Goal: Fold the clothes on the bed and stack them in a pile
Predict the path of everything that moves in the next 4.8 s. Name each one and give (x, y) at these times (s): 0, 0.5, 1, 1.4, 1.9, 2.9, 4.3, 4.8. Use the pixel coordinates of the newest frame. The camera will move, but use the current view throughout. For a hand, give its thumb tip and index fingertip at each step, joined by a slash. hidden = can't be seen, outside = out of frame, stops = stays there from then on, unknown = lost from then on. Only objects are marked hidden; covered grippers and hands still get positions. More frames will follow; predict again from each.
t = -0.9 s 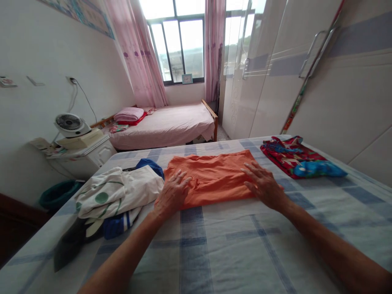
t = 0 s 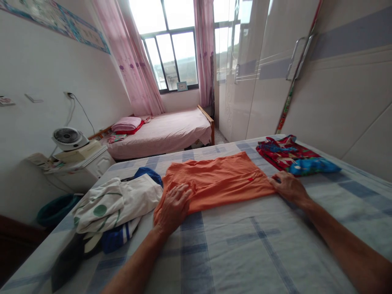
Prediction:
left hand: (190, 200)/(194, 191) (199, 207)/(203, 201) (200, 207)/(203, 201) (201, 209)/(204, 202) (201, 208)/(204, 202) (212, 202)/(216, 200) (178, 164)/(181, 165) (182, 187)/(181, 178)
right hand: (268, 178)/(271, 181) (272, 182)/(273, 184) (274, 182)/(273, 182) (273, 179)/(269, 176) (274, 183)/(269, 180) (248, 184)/(243, 184) (243, 155)/(242, 155) (261, 172)/(258, 172)

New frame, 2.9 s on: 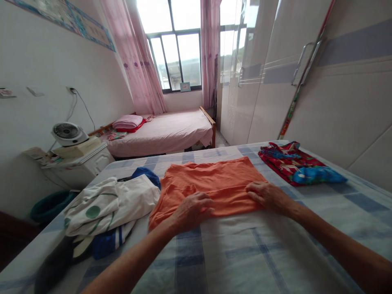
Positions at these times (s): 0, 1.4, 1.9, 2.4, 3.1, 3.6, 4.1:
orange T-shirt: (211, 189) (213, 189) (216, 194) stops
left hand: (212, 209)/(216, 207) (178, 167)/(181, 167) (180, 190)/(180, 181) (181, 198)/(182, 189) (188, 192)/(190, 194) (194, 201)/(193, 206) (183, 198)/(186, 199)
right hand: (250, 191)/(245, 191) (245, 159)/(243, 159) (263, 178)/(261, 179) (263, 180)/(261, 182) (263, 181)/(261, 181) (265, 182)/(262, 180) (269, 182)/(266, 182)

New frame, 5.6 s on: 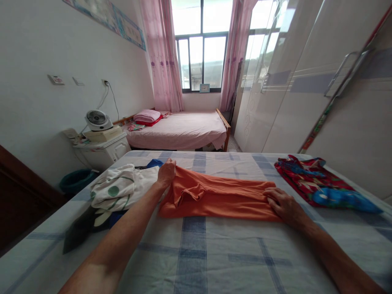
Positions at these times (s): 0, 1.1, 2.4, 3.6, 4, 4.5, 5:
left hand: (173, 167)/(175, 168) (186, 187)/(190, 188) (174, 187)/(176, 181) (172, 180)/(173, 182) (177, 183)/(176, 185) (177, 181)/(175, 178) (174, 182)/(179, 178)
right hand: (268, 198)/(263, 196) (244, 197)/(238, 194) (203, 202)/(200, 202) stops

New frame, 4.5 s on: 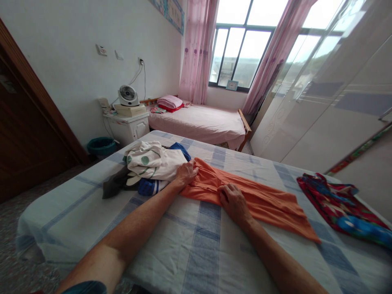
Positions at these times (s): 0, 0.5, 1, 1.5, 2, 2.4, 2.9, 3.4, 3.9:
left hand: (197, 168)/(196, 164) (195, 168)/(199, 166) (209, 174)/(214, 171) (219, 189)/(217, 175) (219, 189)/(218, 174) (219, 190)/(223, 182) unknown
right hand: (222, 193)/(218, 192) (221, 193)/(218, 192) (221, 192)/(218, 192) (239, 188)/(238, 180) (293, 195)/(294, 199) (293, 192)/(292, 195) (291, 194)/(290, 195) (270, 188)/(271, 180) (273, 194)/(277, 189)

